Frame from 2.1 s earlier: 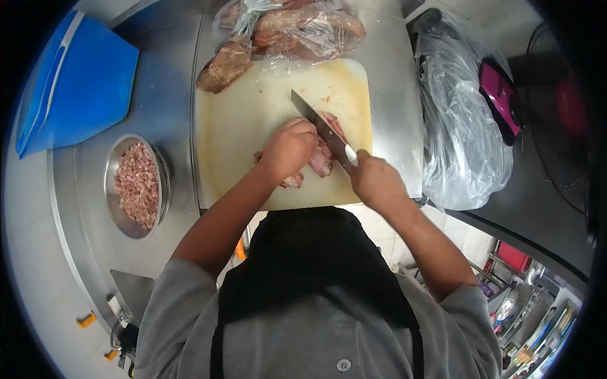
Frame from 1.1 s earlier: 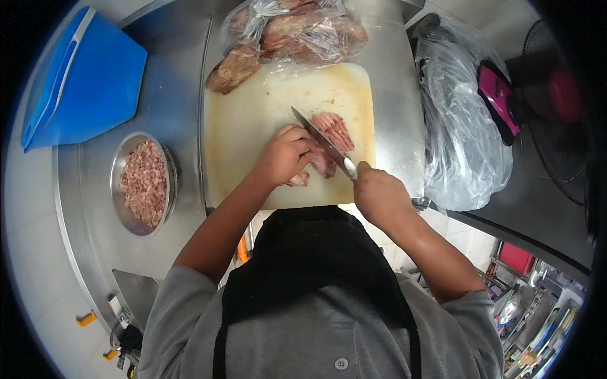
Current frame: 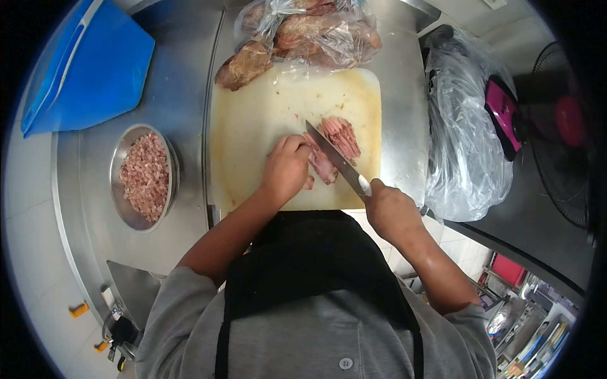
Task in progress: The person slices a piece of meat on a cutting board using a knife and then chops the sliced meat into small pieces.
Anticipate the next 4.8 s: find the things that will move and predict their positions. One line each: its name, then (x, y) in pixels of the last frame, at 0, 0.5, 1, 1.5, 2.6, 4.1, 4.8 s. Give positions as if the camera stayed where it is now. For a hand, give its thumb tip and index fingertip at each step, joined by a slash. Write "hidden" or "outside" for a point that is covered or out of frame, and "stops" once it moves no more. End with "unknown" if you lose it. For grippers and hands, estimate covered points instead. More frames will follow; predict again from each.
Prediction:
kitchen knife with white handle: (341, 164) (338, 152) (327, 156) (323, 160) (334, 172) (338, 153) (332, 167)
piece of pink meat: (324, 158) (327, 156) (324, 155) (319, 152) (325, 153) (317, 159) (311, 162)
left hand: (304, 157)/(311, 148) (306, 162)/(312, 153) (313, 168)/(315, 161) (307, 165)/(310, 161) (314, 172)/(316, 171) (290, 143)/(281, 111) (289, 172)/(292, 147)
right hand: (372, 197)/(377, 197) (368, 187)/(372, 186) (354, 192)/(361, 192) (355, 200)/(357, 196) (363, 210)/(367, 207) (363, 190)/(371, 186) (357, 199)/(366, 196)

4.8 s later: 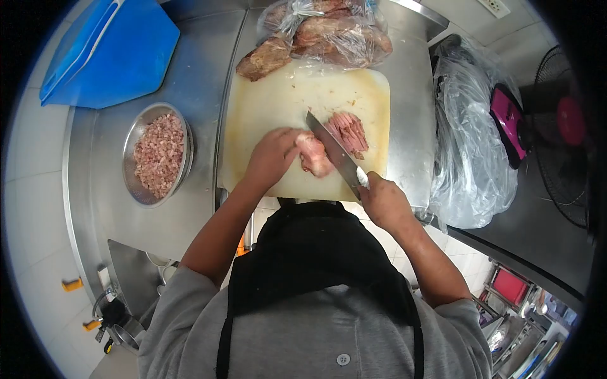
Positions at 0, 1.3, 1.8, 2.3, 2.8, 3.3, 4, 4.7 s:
kitchen knife with white handle: (340, 157) (323, 146) (314, 145) (328, 163) (323, 149) (340, 147) (316, 157) (322, 166)
left hand: (299, 159)/(303, 136) (310, 160)/(312, 154) (310, 159)/(310, 152) (307, 161)/(309, 154) (309, 166)/(310, 158) (286, 130)/(288, 125) (305, 164)/(306, 155) (304, 170)/(306, 162)
right hand: (363, 188)/(371, 187) (353, 178)/(358, 175) (344, 183)/(346, 181) (364, 196)/(365, 194) (349, 178)/(353, 174) (363, 185)/(375, 183) (348, 192)/(350, 191) (355, 199)/(357, 197)

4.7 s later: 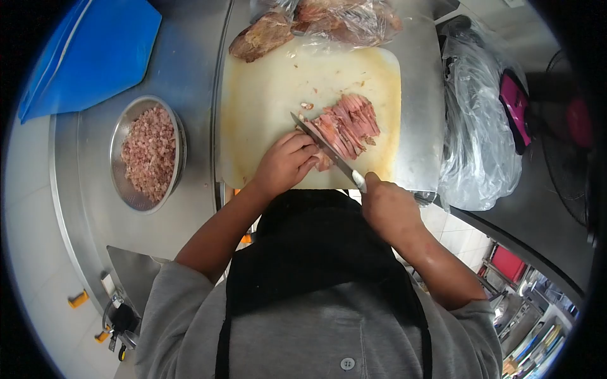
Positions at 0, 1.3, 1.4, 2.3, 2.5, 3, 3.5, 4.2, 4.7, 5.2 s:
kitchen knife with white handle: (334, 156) (332, 159) (329, 157) (328, 158) (324, 155) (367, 138) (445, 188) (407, 186) (401, 185) (409, 169)
piece of pink meat: (339, 132) (340, 131) (340, 130) (342, 129) (341, 128) (344, 135) (364, 158) (335, 149) (337, 124) (337, 124)
left hand: (314, 160)/(316, 151) (310, 158)/(312, 151) (310, 157)/(312, 150) (309, 157)/(310, 151) (308, 155)/(309, 150) (316, 155)/(318, 146) (366, 162)/(389, 146) (325, 158)/(351, 141) (329, 136)/(330, 108) (335, 134)/(325, 103)
right hand: (372, 192)/(373, 189) (373, 193)/(375, 190) (371, 192)/(372, 190) (366, 188)/(368, 187) (360, 187)/(363, 185) (389, 180)/(395, 175) (424, 228)/(423, 218) (393, 222)/(393, 215) (389, 225)/(390, 214) (400, 213)/(400, 201)

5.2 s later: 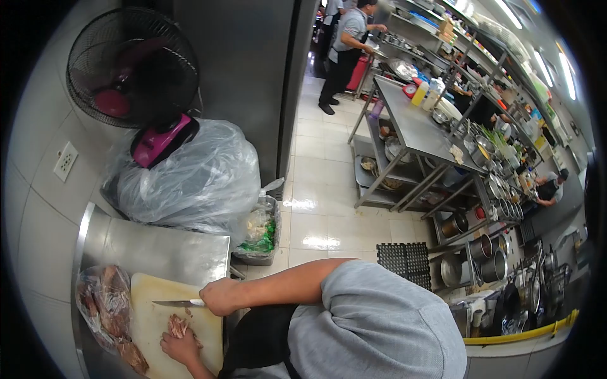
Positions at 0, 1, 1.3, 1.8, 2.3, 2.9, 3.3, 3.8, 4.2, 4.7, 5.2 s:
kitchen knife with white handle: (182, 303) (180, 299) (181, 302) (179, 303) (178, 313) (178, 306) (177, 309) (178, 308) (178, 309) (173, 317) (170, 326)
left hand: (185, 330)/(166, 334) (185, 325)/(160, 325) (191, 332)/(163, 329) (189, 319)/(172, 315) (195, 338)/(167, 341) (188, 327)/(162, 336) (188, 328)/(163, 335) (181, 338)/(170, 336) (183, 347)/(178, 348) (174, 335)/(167, 334) (178, 332)/(175, 331)
right hand: (218, 306)/(214, 301) (214, 305)/(209, 301) (216, 308)/(211, 304) (213, 306)/(208, 302) (203, 306)/(204, 303) (199, 303)/(204, 295) (200, 306)/(203, 299) (202, 304)/(204, 297) (201, 305)/(204, 299) (195, 307)/(197, 302) (192, 315)/(193, 312)

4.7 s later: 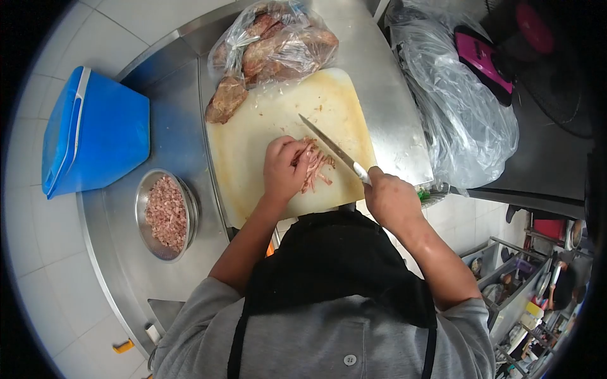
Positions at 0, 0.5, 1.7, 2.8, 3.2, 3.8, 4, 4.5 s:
kitchen knife with white handle: (340, 153) (317, 147) (357, 146) (351, 157) (341, 153) (328, 160) (307, 151) (335, 152)
piece of pink meat: (311, 164) (311, 164) (328, 160) (309, 154) (305, 156) (309, 157) (308, 157) (307, 161)
left hand: (305, 155)/(300, 144) (309, 157)/(307, 152) (291, 155)/(287, 147) (317, 163)/(301, 141) (308, 172)/(292, 145) (310, 158)/(308, 154) (310, 157)/(307, 152) (289, 141)/(280, 132)
right hand: (374, 185)/(378, 184) (356, 180)/(357, 177) (341, 186)/(342, 182) (371, 190)/(371, 188) (370, 181)/(372, 181) (366, 189)/(369, 187) (344, 177)/(345, 174) (374, 182)/(375, 181)

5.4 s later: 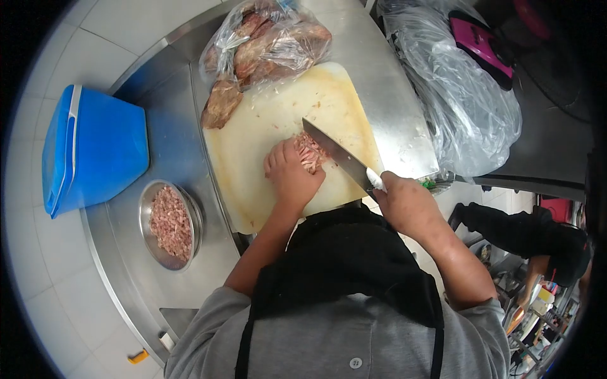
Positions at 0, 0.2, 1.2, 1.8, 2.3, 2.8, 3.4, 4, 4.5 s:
kitchen knife with white handle: (345, 160) (340, 163) (324, 149) (335, 157) (332, 162) (326, 164) (305, 156) (325, 156) (318, 167)
left hand: (320, 164)/(293, 139) (313, 167)/(296, 145) (276, 139)/(269, 134) (294, 156)/(291, 150) (300, 159)/(294, 152) (302, 162)/(300, 156) (303, 162)/(301, 157) (315, 172)/(295, 150) (306, 171)/(298, 160)
right hand: (382, 190)/(388, 189) (380, 192)/(384, 190) (360, 176)/(367, 174) (374, 187)/(379, 187) (373, 191)/(378, 190) (371, 191)/(374, 191) (347, 184)/(348, 183) (368, 183)/(373, 182) (362, 193)/(364, 191)

